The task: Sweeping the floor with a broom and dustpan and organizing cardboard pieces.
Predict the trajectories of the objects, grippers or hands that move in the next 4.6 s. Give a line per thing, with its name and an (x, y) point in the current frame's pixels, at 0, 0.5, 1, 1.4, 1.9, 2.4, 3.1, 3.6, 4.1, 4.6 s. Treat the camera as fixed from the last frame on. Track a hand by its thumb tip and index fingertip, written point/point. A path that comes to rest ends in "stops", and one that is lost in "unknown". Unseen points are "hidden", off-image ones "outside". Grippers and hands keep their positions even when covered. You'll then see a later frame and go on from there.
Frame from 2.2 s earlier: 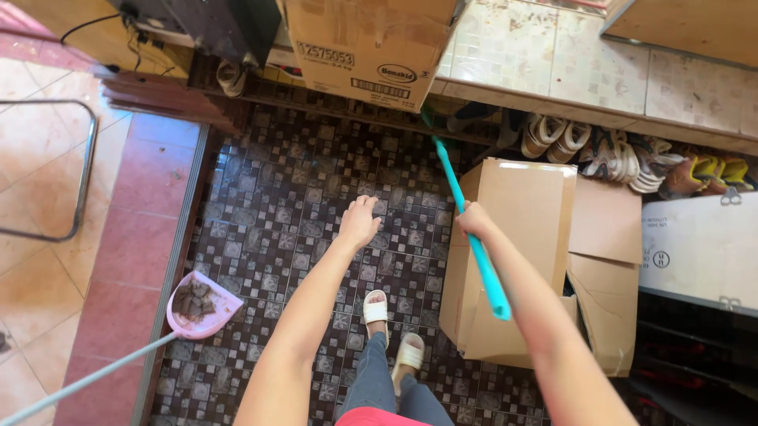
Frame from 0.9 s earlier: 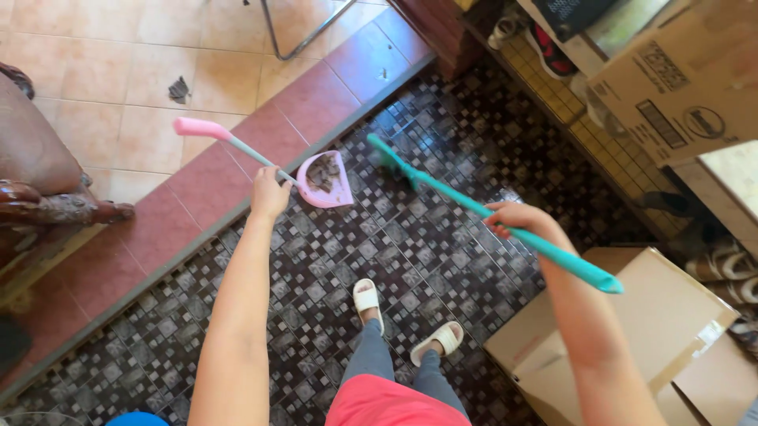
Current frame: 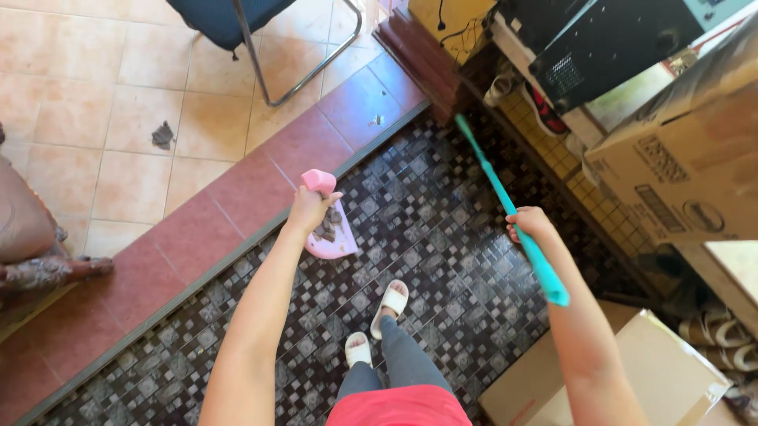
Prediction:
teal broom: (500, 193) (465, 195) (457, 190) (420, 248) (421, 323) (483, 380) outside outside outside (297, 396)
pink long-handled dustpan: (330, 234) (375, 187) (348, 208) (329, 233) (315, 298) (315, 339) (286, 360) (267, 373) (240, 370) (179, 357)
pile of brown scraps: (329, 222) (370, 182) (343, 198) (324, 224) (314, 288) (313, 328) (288, 350) (271, 363) (241, 361) (177, 347)
left hand: (338, 197)/(326, 197) (367, 174)/(355, 182) (340, 198)/(331, 207) (321, 223)/(308, 233) (290, 277)/(280, 283) (284, 311)/(272, 314) (266, 331)/(256, 331) (254, 342)/(245, 339) (212, 337)/(201, 339) (156, 334)/(154, 338)
right hand: (505, 219)/(507, 215) (489, 228)/(485, 208) (457, 228)/(459, 220) (458, 301)/(456, 277) (411, 353)/(416, 341) outside/(489, 412) outside outside outside outside/(305, 412)

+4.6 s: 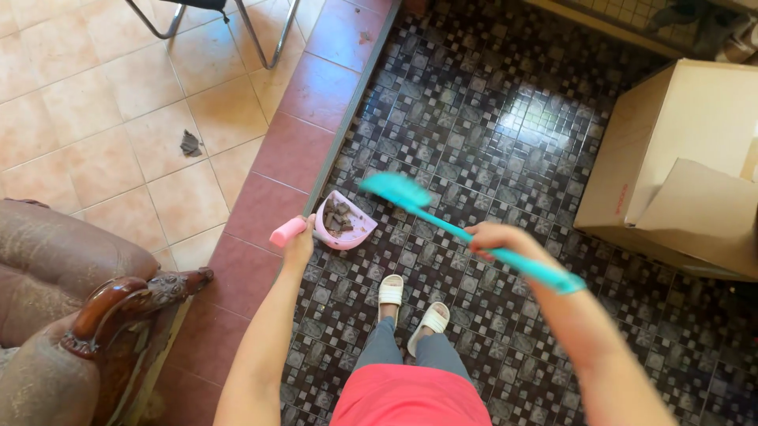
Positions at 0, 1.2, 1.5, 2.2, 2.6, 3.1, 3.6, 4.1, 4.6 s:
teal broom: (445, 226) (432, 190) (423, 219) (362, 256) (345, 324) (333, 305) (321, 313) (298, 211) (201, 113)
pink long-handled dustpan: (343, 222) (328, 275) (321, 308) (285, 351) (276, 366) (267, 382) (267, 396) (239, 311) (152, 222)
pile of brown scraps: (338, 217) (321, 273) (312, 305) (274, 344) (269, 363) (256, 378) (258, 390) (228, 308) (137, 222)
left hand: (314, 218)/(312, 228) (285, 293)/(286, 303) (272, 324)/(273, 335) (244, 365)/(247, 373) (242, 375)/(247, 384) (233, 393)/(241, 400) (219, 396)/(223, 409) (155, 322)/(164, 332) (90, 233)/(109, 249)
right hand: (471, 250)/(458, 237) (484, 211)/(459, 190) (440, 244)/(436, 235) (398, 281)/(383, 257) (378, 333)/(361, 316) (368, 328)/(361, 312) (366, 322)/(346, 295) (335, 222)/(327, 202) (231, 124)/(231, 119)

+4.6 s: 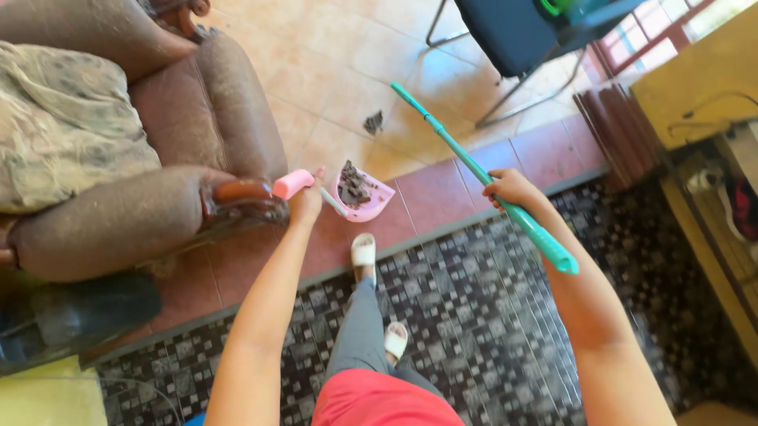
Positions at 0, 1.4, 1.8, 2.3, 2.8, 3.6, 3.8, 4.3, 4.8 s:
teal broom: (469, 163) outside outside outside outside outside outside outside outside
pink long-handled dustpan: (361, 196) (350, 4) outside outside outside outside outside outside outside
pile of brown scraps: (353, 187) outside outside outside outside outside hidden hidden hidden
left hand: (322, 167)/(317, 186) outside outside outside outside outside outside outside outside
right hand: (483, 191)/(481, 184) outside outside outside outside outside outside outside outside

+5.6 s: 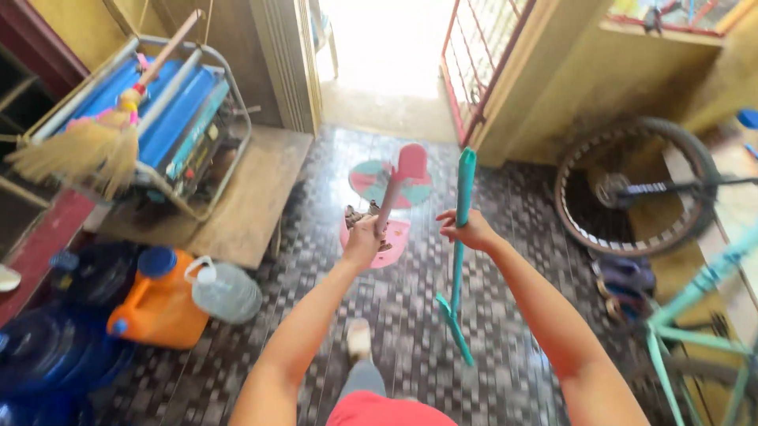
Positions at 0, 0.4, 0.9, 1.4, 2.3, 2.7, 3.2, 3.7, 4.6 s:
teal broom: (459, 246) (449, 123) (432, 33) outside outside outside outside outside outside
pink long-handled dustpan: (375, 239) (382, 112) (399, 19) outside outside outside outside outside outside
pile of brown scraps: (359, 220) (369, 96) (392, 14) outside outside outside outside outside outside
left hand: (382, 232)/(385, 228) (388, 106)/(392, 103) (396, 16)/(397, 10) outside outside outside outside outside outside
right hand: (443, 231)/(437, 220) (438, 114)/(435, 108) (426, 22)/(424, 20) outside outside outside outside outside outside

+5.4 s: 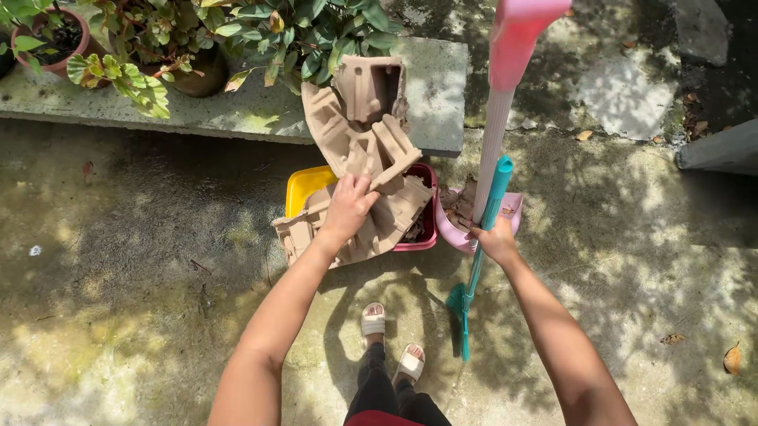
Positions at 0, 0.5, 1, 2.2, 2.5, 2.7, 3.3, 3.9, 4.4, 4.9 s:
teal broom: (480, 254) (476, 259) (482, 252) (494, 257) (482, 250) (448, 242) (482, 220) (493, 249) (510, 222) (511, 203)
pink long-handled dustpan: (477, 218) (476, 226) (480, 222) (482, 227) (465, 210) (449, 194) (425, 186) (458, 233) (496, 220) (505, 166)
long molded cardboard tray: (353, 225) (353, 225) (353, 225) (344, 220) (316, 247) (308, 267) (301, 249) (327, 249) (366, 205) (366, 196)
molded cardboard piece with boxy end: (361, 121) (361, 162) (422, 116) (404, 94) (404, 94) (404, 94) (404, 94) (404, 94) (404, 94) (394, 98)
pile of brown scraps: (462, 205) (457, 210) (460, 208) (465, 210) (431, 205) (414, 189) (403, 197) stops
left hand: (369, 201)/(375, 193) (381, 216)/(378, 207) (413, 183)/(411, 181) (350, 236)/(358, 229) (334, 262)/(339, 257) (329, 275)/(335, 267) (332, 265)/(333, 259) (346, 241)/(353, 228) (406, 177)/(394, 132) (394, 163)/(392, 152)
right hand: (474, 228)/(471, 226) (463, 229)/(465, 228) (472, 226)/(471, 222) (484, 227)/(483, 223) (453, 222)/(447, 219) (407, 232)/(400, 225) (385, 244)/(385, 238) (467, 206)/(463, 199) (510, 177)/(508, 175) (505, 166)/(504, 162)

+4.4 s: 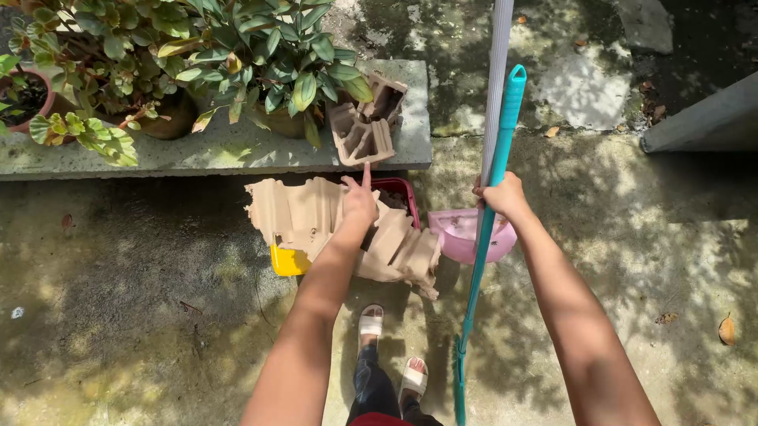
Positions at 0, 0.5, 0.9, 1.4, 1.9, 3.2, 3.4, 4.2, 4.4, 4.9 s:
teal broom: (486, 234) (484, 216) (531, 249) outside outside outside outside outside outside outside
pink long-handled dustpan: (471, 234) (474, 180) (522, 216) (734, 411) outside outside outside outside outside outside
long molded cardboard tray: (343, 233) (346, 224) (402, 231) (574, 291) outside outside outside outside outside outside
molded cardboard piece with boxy end: (366, 121) (360, 125) (394, 129) (659, 194) outside outside outside outside outside outside
left hand: (380, 201)/(363, 159) (370, 187)/(367, 176) (420, 199)/(414, 190) (616, 265)/(604, 253) outside outside outside outside outside outside
right hand: (479, 190)/(477, 189) (473, 179)/(473, 176) (527, 209)/(529, 203) outside outside outside outside outside outside outside

